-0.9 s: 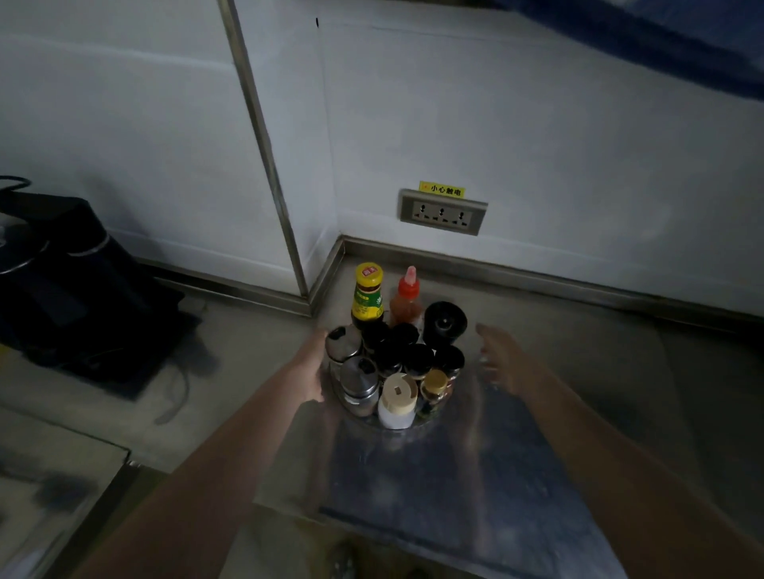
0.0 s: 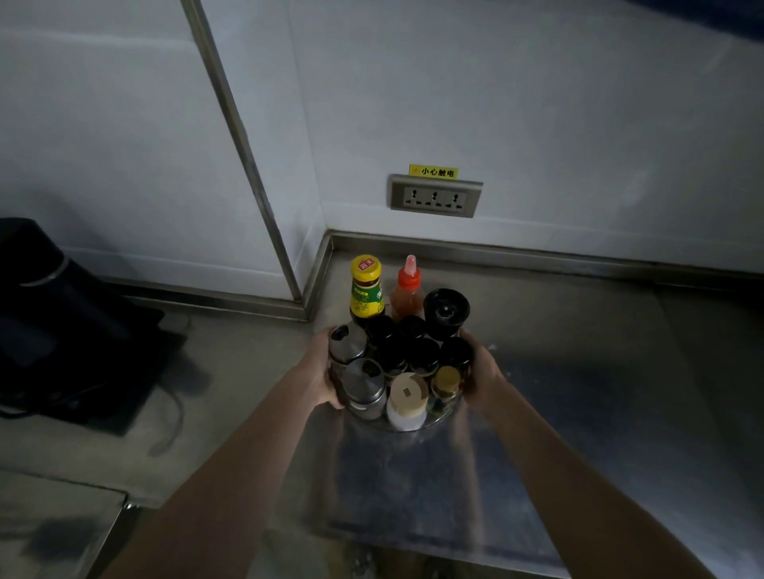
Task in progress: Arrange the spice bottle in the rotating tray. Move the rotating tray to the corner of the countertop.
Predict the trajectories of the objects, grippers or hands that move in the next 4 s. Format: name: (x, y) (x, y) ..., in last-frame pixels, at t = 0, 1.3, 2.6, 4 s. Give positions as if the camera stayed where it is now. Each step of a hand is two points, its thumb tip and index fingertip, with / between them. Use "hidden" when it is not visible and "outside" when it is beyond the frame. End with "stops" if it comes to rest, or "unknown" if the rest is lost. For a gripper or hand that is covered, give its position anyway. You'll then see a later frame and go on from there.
round rotating tray of spice bottles: (401, 364) outside (756, 345) outside
left hand: (350, 332)/(365, 353) (721, 312)/(705, 334) (706, 328)/(701, 326) (739, 304)/(737, 319)
right hand: (459, 330)/(434, 343) outside outside outside

